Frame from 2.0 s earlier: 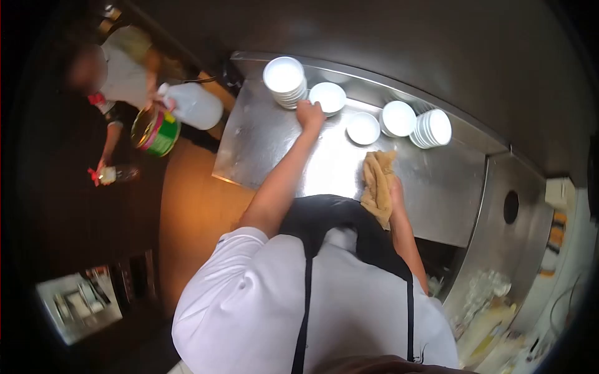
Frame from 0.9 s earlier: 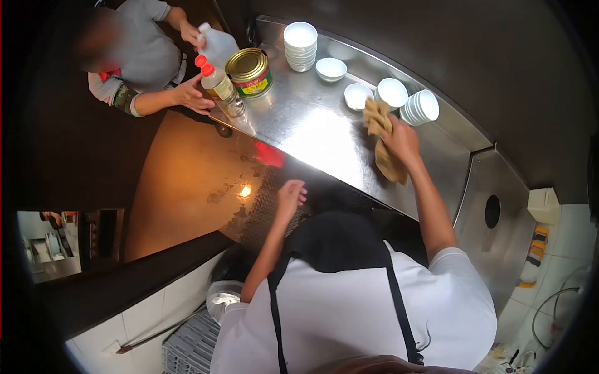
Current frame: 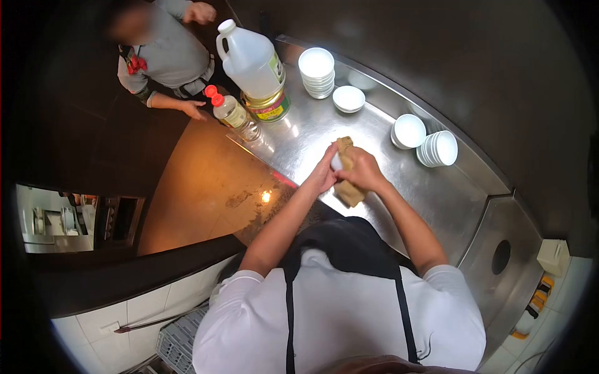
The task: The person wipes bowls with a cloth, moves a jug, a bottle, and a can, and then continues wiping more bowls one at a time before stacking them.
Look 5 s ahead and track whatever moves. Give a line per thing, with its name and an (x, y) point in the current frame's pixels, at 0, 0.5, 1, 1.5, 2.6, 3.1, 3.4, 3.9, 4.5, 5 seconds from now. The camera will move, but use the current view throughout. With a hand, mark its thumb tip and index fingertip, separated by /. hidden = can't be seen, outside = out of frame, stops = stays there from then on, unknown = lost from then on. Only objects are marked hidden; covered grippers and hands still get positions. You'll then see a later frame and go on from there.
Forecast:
tan cloth: (348, 173) (383, 159) (357, 173) (344, 157) (361, 154) (426, 119) (387, 127) (351, 152) stops
translucent plastic jug: (252, 62) (252, 62) (252, 62) (252, 62) (252, 62) (252, 62) (252, 62) (252, 62) (240, 65) (163, 127)
clear bottle with red cap: (233, 115) (233, 115) (233, 115) (233, 115) (233, 115) (233, 115) (233, 115) (233, 115) (202, 91) (163, 159)
small white bowl: (339, 161) (357, 147) (343, 166) (330, 157) (332, 139) (354, 95) (354, 93) (341, 95) stops
left hand: (333, 143)/(342, 144) (353, 140)/(355, 128) (338, 165)/(345, 162) (319, 158)/(322, 153) (322, 125)/(334, 110) (342, 97)/(339, 92) (344, 94)/(336, 94) (234, 109)/(205, 101) (202, 71)/(202, 68) (144, 152)/(146, 146)
right hand: (338, 174)/(344, 153) (387, 161)/(383, 140) (357, 195)/(363, 165) (348, 177)/(350, 149) (363, 150)/(357, 142) (419, 123)/(428, 118) (389, 133)/(401, 118) (306, 112)/(319, 89) (202, 48)/(208, 37) (279, 79)/(286, 76)

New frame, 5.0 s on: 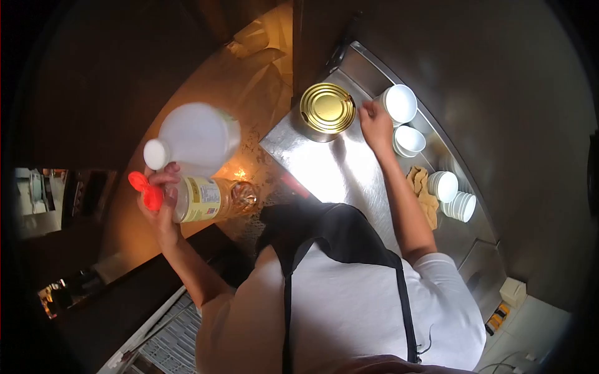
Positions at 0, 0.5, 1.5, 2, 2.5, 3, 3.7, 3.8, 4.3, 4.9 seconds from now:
translucent plastic jug: (195, 139) (201, 199) (259, 287) outside outside outside outside outside outside outside
clear bottle with red cap: (201, 198) (223, 228) (269, 294) outside outside outside outside outside outside outside
large green and gold can: (327, 112) (328, 125) (245, 281) (219, 366) outside outside outside outside outside outside
left hand: (174, 192)/(173, 179) (208, 221)/(205, 216) (250, 299)/(242, 284) outside outside outside outside outside outside outside
right hand: (361, 108)/(365, 104) (353, 121)/(352, 124) (262, 282)/(249, 265) (213, 373)/(211, 365) outside outside outside outside outside outside

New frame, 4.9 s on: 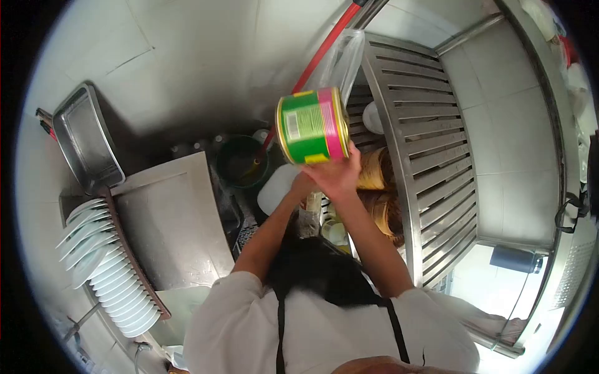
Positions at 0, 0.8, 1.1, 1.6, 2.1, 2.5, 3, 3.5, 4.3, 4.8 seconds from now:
translucent plastic jug: (279, 191) (276, 179) (282, 183) (264, 189) (284, 203) (267, 206) (301, 117) (331, 131) (319, 122) hidden
clear bottle with red cap: (308, 215) (276, 218) (277, 223) (269, 225) (283, 230) (284, 233) (300, 176) (312, 163) (316, 173) hidden
large green and gold can: (313, 126) (337, 121) (333, 124) (321, 124) (315, 138) hidden hidden hidden hidden hidden
clear plastic bag: (339, 70) (339, 70) (334, 96) (326, 99) (322, 107) (308, 113) (321, 102) (342, 107) (324, 119) (317, 118)
left hand: (325, 179)/(320, 161) (320, 198)/(319, 187) (328, 206)/(325, 193) (316, 201)/(307, 190) (325, 218)/(320, 208) (298, 217)/(295, 202) (292, 147)/(295, 126) (297, 124)/(303, 111) (330, 157)/(331, 144) (331, 167)/(331, 158)
right hand: (354, 143)/(323, 131) (367, 137)/(344, 131) (359, 137)/(342, 131) (333, 140)/(316, 134) (299, 163)/(301, 166) (304, 158)/(296, 142) (307, 184)/(308, 177) (350, 212)/(344, 207) (334, 226)/(325, 219) (339, 247)/(334, 237)

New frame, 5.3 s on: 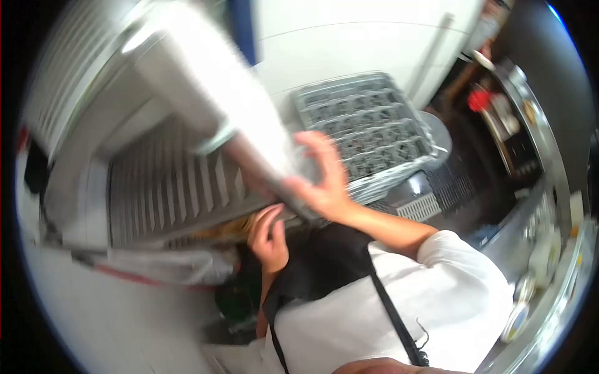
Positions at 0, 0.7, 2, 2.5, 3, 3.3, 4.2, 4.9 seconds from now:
tan cloth: hidden (530, 113) (530, 113) (530, 113) (530, 113) (530, 113) (530, 113) (509, 91)
long white towel: (229, 108) (266, 142) (305, 163) (309, 187) hidden hidden hidden hidden
left hand: (275, 218)/(274, 208) (315, 168)/(302, 161) (364, 208)/(363, 208) (397, 195)/(396, 196) (476, 172)/(473, 171) (487, 166)/(485, 166) (523, 119)/(521, 118) (501, 121)/(499, 119)
right hand: (291, 177)/(304, 139) (388, 173)/(390, 169) (371, 197)/(376, 194) (429, 237)/(430, 234) (483, 205)/(482, 202) (498, 190)/(497, 185) (529, 137)/(531, 137) (512, 95)/(510, 95)

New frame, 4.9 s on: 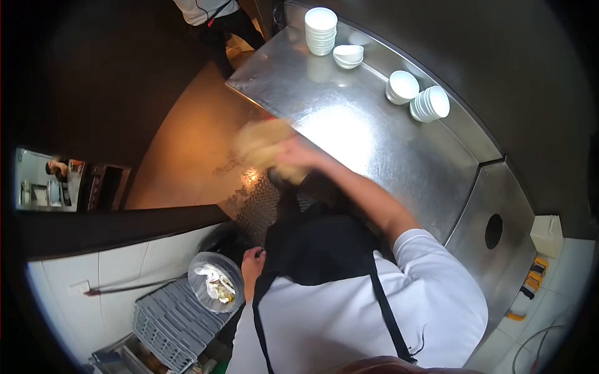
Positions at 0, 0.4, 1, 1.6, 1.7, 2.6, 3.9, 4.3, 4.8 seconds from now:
tan cloth: (270, 148) (324, 105) (182, 104) (329, 115) (353, 119) (389, 144) (373, 83) (377, 86) (421, 130)
small white bowl: (403, 85) (403, 85) (403, 85) (403, 85) (403, 85) (403, 85) (378, 69) (371, 81) (374, 80)
left hand: (263, 253)/(259, 248) (233, 196)/(231, 194) (177, 95)/(185, 93) (345, 67)/(349, 66) (367, 65)/(368, 62) (352, 61)/(351, 59) (351, 88)/(352, 65) (368, 92)/(372, 63) (368, 95)/(390, 71)
right hand: (277, 158)/(278, 153) (343, 104)/(342, 94) (189, 107)/(189, 98) (336, 104)/(340, 93) (362, 114)/(369, 103) (371, 146)/(386, 129) (381, 59)/(382, 63) (368, 86)/(375, 85) (446, 123)/(440, 111)

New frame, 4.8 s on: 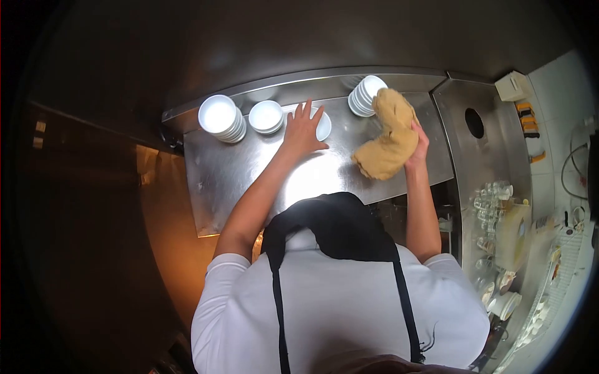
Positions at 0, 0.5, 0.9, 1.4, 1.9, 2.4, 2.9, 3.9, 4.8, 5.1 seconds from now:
tan cloth: (390, 136) (371, 157) (316, 138) (323, 171) (315, 118) (313, 129) (323, 123) (365, 160) (303, 141) (306, 158)
small white bowl: (314, 124) (312, 107) (301, 129) (267, 108) (267, 112) (263, 114) stops
small white bowl: hidden (312, 126) (312, 126) (312, 126) (312, 126) (310, 122) (317, 133) (318, 124) (284, 126) (278, 123)
left hand: (323, 144)/(321, 105) (330, 121)/(315, 88) (310, 142)/(294, 108) (284, 113)/(266, 88) (284, 116)/(263, 98) (303, 138)/(296, 123) (320, 148)/(304, 112) (327, 138)/(329, 107) (279, 125)/(277, 107) (281, 119)/(267, 102)
right hand: (412, 122)/(397, 111) (379, 153)/(374, 139) (325, 109)/(314, 105) (328, 152)/(319, 152) (315, 124)/(325, 98) (310, 142)/(306, 129) (327, 134)/(323, 125) (377, 146)/(375, 139) (306, 123)/(307, 119) (301, 136)/(305, 136)

